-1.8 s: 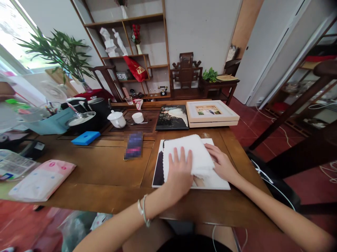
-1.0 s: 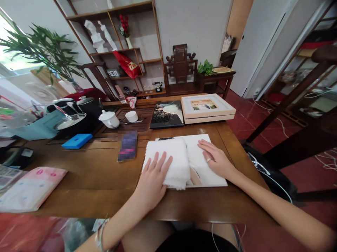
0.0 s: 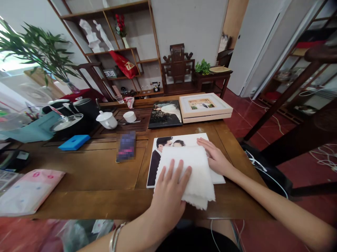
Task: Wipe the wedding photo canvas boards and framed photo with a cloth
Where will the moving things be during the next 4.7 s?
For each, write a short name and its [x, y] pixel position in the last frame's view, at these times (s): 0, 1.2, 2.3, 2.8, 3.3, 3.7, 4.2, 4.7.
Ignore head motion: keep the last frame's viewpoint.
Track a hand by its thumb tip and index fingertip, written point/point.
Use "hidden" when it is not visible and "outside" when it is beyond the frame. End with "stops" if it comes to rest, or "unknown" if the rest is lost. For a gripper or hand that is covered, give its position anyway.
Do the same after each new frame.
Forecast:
white cleaning cloth: [186, 175] [159, 155] [162, 147] [162, 182] [162, 139] [165, 180] [172, 143] [189, 183]
left hand: [177, 196]/[191, 169] [150, 172]/[163, 152] [161, 156]/[168, 140] [151, 199]/[169, 168] [162, 148]/[167, 135] [157, 202]/[173, 167] [175, 157]/[178, 137] [191, 212]/[196, 169]

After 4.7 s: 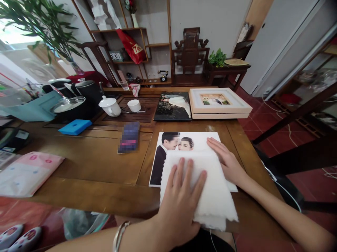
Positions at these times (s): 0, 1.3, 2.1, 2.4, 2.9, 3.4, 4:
white cleaning cloth: [196, 187] [192, 138] [202, 135] [198, 135] [161, 158] [167, 146] [167, 183]
left hand: [195, 218]/[206, 174] [190, 153]/[199, 134] [197, 145]/[210, 130] [192, 143]/[203, 132] [152, 178]/[171, 152] [162, 161]/[174, 141] [152, 208]/[178, 172]

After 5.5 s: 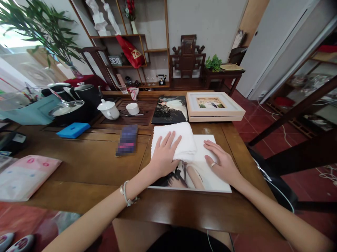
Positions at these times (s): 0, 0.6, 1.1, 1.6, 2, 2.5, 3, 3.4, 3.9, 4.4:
white cleaning cloth: [173, 141] [180, 146] [188, 166] [181, 140] [190, 168] [172, 157] [162, 152] [163, 164] [164, 145] [163, 170]
left hand: [176, 157]/[181, 137] [181, 165]/[187, 143] [192, 190]/[196, 158] [190, 156]/[187, 135] [199, 194]/[198, 160] [171, 176]/[178, 152] [158, 172]/[170, 150] [157, 185]/[171, 159] [165, 162]/[169, 142] [155, 192]/[170, 163]

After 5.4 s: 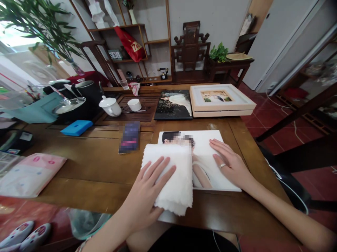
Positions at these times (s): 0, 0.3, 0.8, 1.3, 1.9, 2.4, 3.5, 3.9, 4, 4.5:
white cleaning cloth: [167, 176] [168, 138] [171, 170] [183, 139] [200, 176] [183, 139] [201, 132] [191, 160] [194, 171] [178, 142]
left hand: [155, 200]/[176, 168] [167, 155]/[174, 137] [164, 194]/[180, 163] [186, 152]/[190, 133] [214, 206]/[205, 166] [187, 153]/[191, 133] [190, 142]/[210, 132] [183, 180]/[204, 159] [190, 194]/[209, 168] [180, 157]/[188, 136]

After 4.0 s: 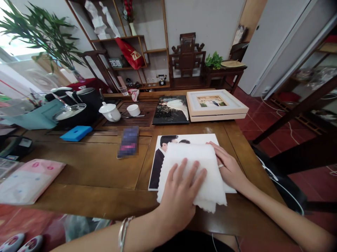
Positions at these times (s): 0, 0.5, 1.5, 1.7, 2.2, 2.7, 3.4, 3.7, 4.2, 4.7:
white cleaning cloth: [191, 174] [175, 146] [168, 138] [167, 151] [168, 155] [165, 161] [171, 141] [177, 181] [179, 144] [184, 174]
left hand: [187, 197]/[205, 171] [177, 160]/[185, 140] [171, 149]/[175, 135] [166, 167]/[176, 148] [166, 172]/[176, 151] [161, 181]/[174, 156] [174, 155]/[179, 136] [183, 207]/[188, 171] [188, 159]/[187, 137] [191, 201]/[194, 165]

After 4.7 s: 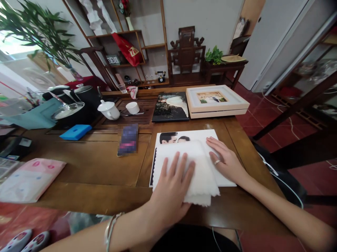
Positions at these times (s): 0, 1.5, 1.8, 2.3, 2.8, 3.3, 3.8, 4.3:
white cleaning cloth: [185, 171] [187, 143] [189, 142] [191, 145] [198, 132] [196, 175] [177, 139] [172, 172]
left hand: [191, 197]/[195, 162] [200, 159]/[198, 136] [199, 160]/[201, 138] [194, 164]/[205, 142] [189, 141]/[210, 133] [196, 201]/[216, 172] [183, 153]/[190, 134] [163, 194]/[189, 165]

